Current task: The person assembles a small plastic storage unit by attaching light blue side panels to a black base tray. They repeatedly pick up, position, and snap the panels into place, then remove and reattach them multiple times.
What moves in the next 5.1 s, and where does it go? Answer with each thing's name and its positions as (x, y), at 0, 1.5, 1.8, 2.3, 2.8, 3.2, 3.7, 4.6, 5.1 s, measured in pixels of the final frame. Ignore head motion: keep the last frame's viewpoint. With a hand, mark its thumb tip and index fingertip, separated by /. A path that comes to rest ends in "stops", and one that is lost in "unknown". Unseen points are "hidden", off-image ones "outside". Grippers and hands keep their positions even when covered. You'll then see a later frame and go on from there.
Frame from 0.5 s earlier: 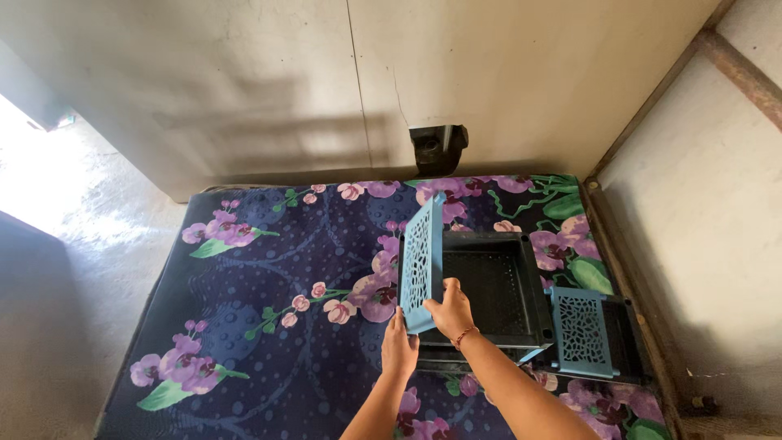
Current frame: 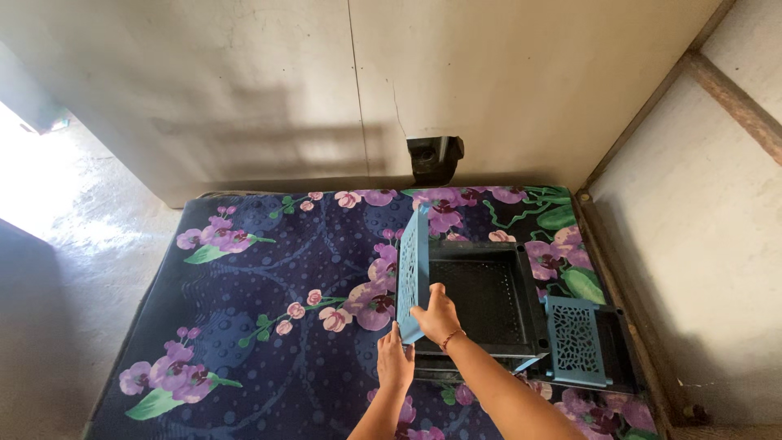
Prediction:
light blue perforated side panel: (413, 274) (396, 286) (394, 283) (403, 283) (408, 275) (405, 272) (402, 274) (404, 280) (401, 282)
left hand: (411, 345)/(393, 323) (380, 329)/(384, 316) (396, 296)/(385, 277) (403, 305)/(391, 270) (405, 312)/(393, 267) (408, 314)/(394, 268) (405, 316)/(391, 270) (403, 320)/(392, 276) (399, 313)/(388, 271)
right hand: (414, 306)/(432, 287) (383, 320)/(398, 283) (398, 310)/(396, 292) (394, 341)/(405, 327) (403, 339)/(401, 293) (406, 321)/(399, 268) (405, 321)/(397, 267) (413, 381)/(393, 352) (440, 376)/(436, 337)

